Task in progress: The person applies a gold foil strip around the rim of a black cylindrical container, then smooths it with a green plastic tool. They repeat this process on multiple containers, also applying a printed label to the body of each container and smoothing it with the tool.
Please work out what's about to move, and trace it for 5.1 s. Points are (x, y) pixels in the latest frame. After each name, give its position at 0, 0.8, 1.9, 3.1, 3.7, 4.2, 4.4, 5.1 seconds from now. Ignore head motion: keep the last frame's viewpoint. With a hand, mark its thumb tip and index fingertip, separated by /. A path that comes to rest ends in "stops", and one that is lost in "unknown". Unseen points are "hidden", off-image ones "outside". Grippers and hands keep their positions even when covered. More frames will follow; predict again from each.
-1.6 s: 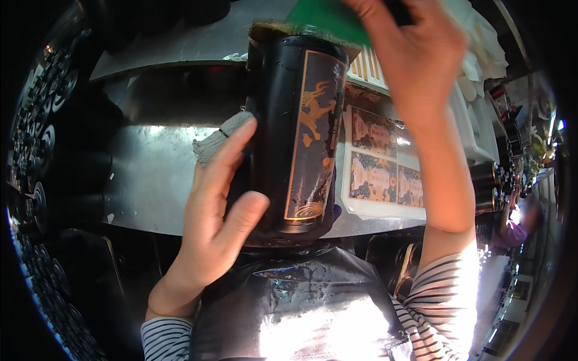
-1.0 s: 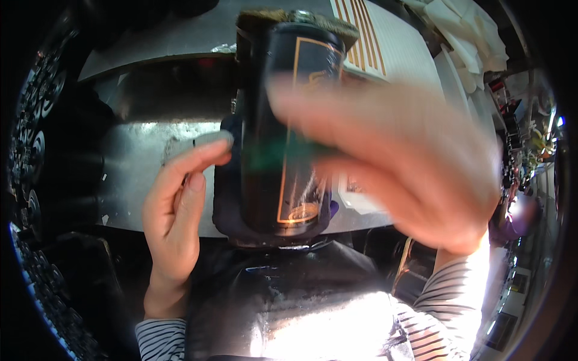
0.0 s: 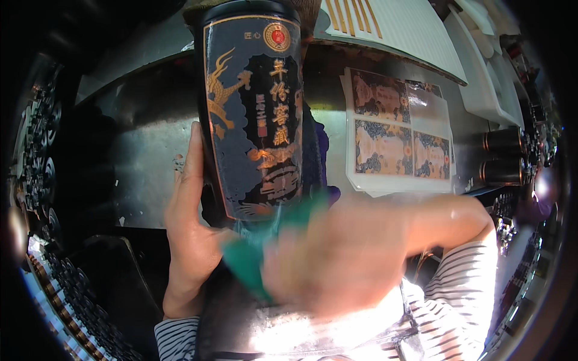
black bottle with gold dragon label: (253, 117) (251, 118) (241, 116) (256, 112) (261, 114) (254, 103) stops
green plastic scraper: (266, 248) (241, 272) (259, 236) outside (258, 302) (412, 90) (412, 104) (443, 164)
gold foil strip: (372, 16) (372, 16) (372, 16) (372, 16) (372, 16) outside (407, 5) (365, 63)
left hand: (274, 212)/(196, 128) (267, 197)/(202, 143) (247, 197)/(213, 149) (266, 212)/(204, 128) (261, 211)/(187, 120) (152, 164)/(137, 104) (286, 166)/(314, 129) (279, 111)/(256, 135)
right hand: (253, 217)/(256, 187) (272, 237)/(282, 212) (291, 206)/(283, 204) (326, 50)/(327, 25) (306, 287)/(291, 280) (389, 61)/(391, 41) (402, 80)/(409, 68) (369, 125)/(357, 96)

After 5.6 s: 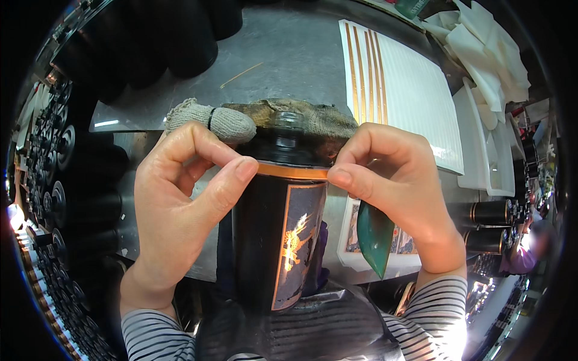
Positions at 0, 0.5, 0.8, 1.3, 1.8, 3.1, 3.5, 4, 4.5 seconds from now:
black bottle with gold dragon label: (280, 226) (280, 226) (278, 227) (277, 228) (281, 224) (289, 233) (287, 233) (275, 234) (290, 232)
green plastic scraper: (375, 235) (369, 231) (372, 234) (373, 233) (369, 232) (389, 229) (393, 230) (383, 236) (390, 219)
gold foil strip: (292, 171) (285, 170) (282, 173) (281, 170) (282, 170) (324, 170) (335, 171) (297, 166) (297, 158)
left hand: (250, 167)/(237, 168) (242, 161)/(235, 145) (251, 148)/(250, 113) (248, 151)/(250, 114) (292, 238)/(236, 143) (318, 246)/(309, 151) (277, 238)/(290, 168) (315, 262)/(232, 145) (319, 229)/(344, 162)
right hand: (327, 179)/(343, 176) (322, 179)/(342, 175) (329, 174)/(344, 178) (330, 171)/(343, 175) (324, 172)/(345, 175) (356, 166)/(355, 172) (365, 164)/(363, 172) (350, 168)/(353, 172) (369, 153)/(365, 165)

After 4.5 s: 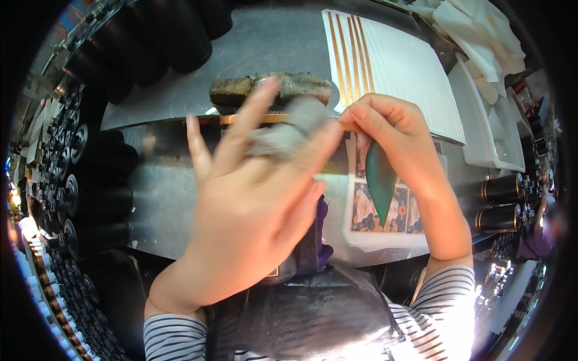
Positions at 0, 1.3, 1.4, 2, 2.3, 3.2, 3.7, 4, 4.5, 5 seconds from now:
black bottle with gold dragon label: (275, 194) (277, 201) (272, 196) (273, 194) (271, 201) (271, 201) (271, 201) (271, 201) (271, 201) (259, 198)
green plastic scraper: (380, 180) (379, 188) (378, 186) (352, 192) (350, 189) (328, 229) (327, 209) (326, 205) (329, 209) (315, 125)
gold foil strip: (271, 118) (311, 124) (276, 122) (286, 124) (265, 121) (259, 121) (257, 126) (268, 125) (270, 127) (248, 118)
left hand: (304, 189)/(315, 118) (262, 190)/(288, 129) (288, 184)/(323, 137) (257, 187)/(247, 121) (278, 179)/(321, 133) (232, 118)/(250, 93) (258, 108)/(256, 116) (265, 111)/(264, 118) (265, 118)/(258, 123) (229, 185)/(212, 130)
right hand: (347, 114)/(348, 130) (343, 119)/(345, 135) (344, 117)/(344, 132) (307, 122)/(313, 133) (315, 121)/(320, 130) (330, 178)/(311, 119) (332, 173)/(289, 127) (333, 170)/(290, 126) (329, 175)/(288, 132) (323, 103)/(327, 89)

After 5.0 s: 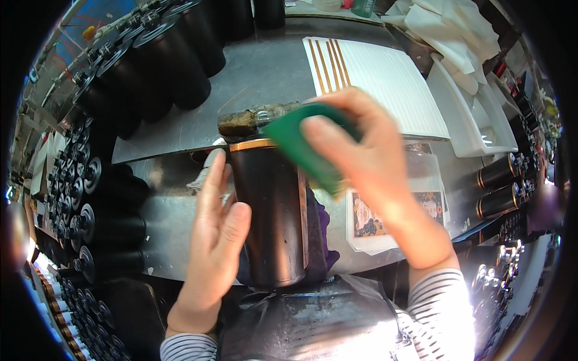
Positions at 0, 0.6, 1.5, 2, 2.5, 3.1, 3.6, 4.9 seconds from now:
black bottle with gold dragon label: (269, 209) (273, 208) (262, 198) (265, 207) (264, 205) (271, 210) (283, 207) (264, 197)
green plastic scraper: (309, 144) (304, 153) (312, 159) (312, 164) (323, 168) (350, 165) (332, 165) hidden
gold foil strip: (253, 144) (253, 148) (256, 147) (254, 141) (258, 137) (265, 145) (288, 143) (281, 142)
gold foil strip: (343, 63) (343, 63) (343, 63) (343, 63) (343, 63) (343, 63) (343, 63) (411, 189)
left hand: (243, 200)/(222, 158) (219, 189)/(253, 155) (321, 299)/(312, 237) (290, 271)/(243, 218) (281, 271)/(232, 214) (266, 233)/(227, 164) (255, 194)/(266, 154) (362, 261)/(365, 256)
right hand: (312, 125)/(315, 113) (306, 137)/(317, 125) (317, 142)/(321, 139) (317, 142)/(324, 136) (325, 144)/(330, 142) (354, 144)/(352, 140) (335, 158)/(339, 144) (374, 251)/(385, 247)

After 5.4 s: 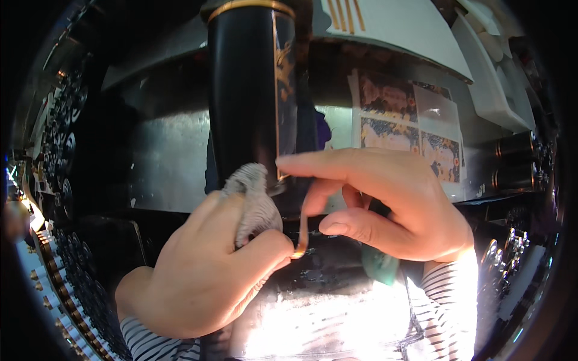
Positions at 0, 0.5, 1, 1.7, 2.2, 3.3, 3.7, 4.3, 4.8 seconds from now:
black bottle with gold dragon label: (253, 95) (253, 95) (253, 95) (266, 111) (270, 104) (270, 104) (253, 120) (252, 120) (255, 114)
green plastic scraper: (379, 264) (336, 252) (326, 239) (333, 235) (332, 233) (341, 225) (342, 230) (340, 230) (352, 226)
gold foil strip: (303, 236) (268, 210) (270, 200) (270, 196) (258, 193) (265, 195) (256, 199) (254, 197) (262, 175)
left hand: (273, 257)/(271, 248) (242, 209)/(232, 213) (246, 192)/(227, 199) (233, 186)/(216, 125) (265, 229)/(283, 218) (282, 208)/(306, 200) (241, 210)/(210, 172) (264, 203)/(210, 143) (286, 201)/(298, 176)
right hand: (321, 219)/(289, 157) (293, 212)/(300, 205) (290, 198)/(304, 193) (294, 192)/(317, 188) (293, 192)/(317, 186) (303, 161)/(313, 173) (295, 193)/(308, 187) (294, 192)/(307, 187) (311, 170)/(313, 178)

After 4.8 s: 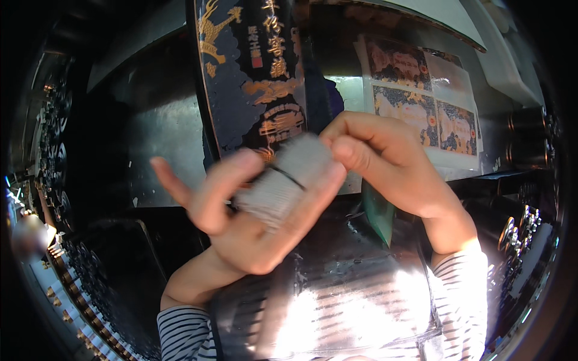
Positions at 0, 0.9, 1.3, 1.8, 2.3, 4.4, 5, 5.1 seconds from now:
black bottle with gold dragon label: (253, 86) (250, 94) (248, 94) (252, 99) (249, 95) (255, 89) (258, 86) (251, 88)
green plastic scraper: (378, 212) (362, 216) (374, 211) (366, 216) (360, 220) (373, 158) (352, 171) (348, 181)
gold foil strip: (268, 158) (262, 185) (273, 182) (275, 182) (256, 185) (261, 179) (269, 176) (265, 180)
left hand: (298, 185)/(313, 156) (252, 171)/(200, 121) (299, 199)/(325, 182) (262, 216)/(263, 191) (252, 178)/(200, 131) (279, 171)/(217, 74) (247, 168)/(206, 98) (282, 166)/(201, 74)
right hand: (326, 147)/(328, 156) (306, 172)/(322, 166) (324, 150)/(322, 153) (307, 166)/(319, 165) (300, 180)/(323, 171) (385, 117)/(380, 112) (350, 146)/(356, 143) (347, 163)/(357, 153)

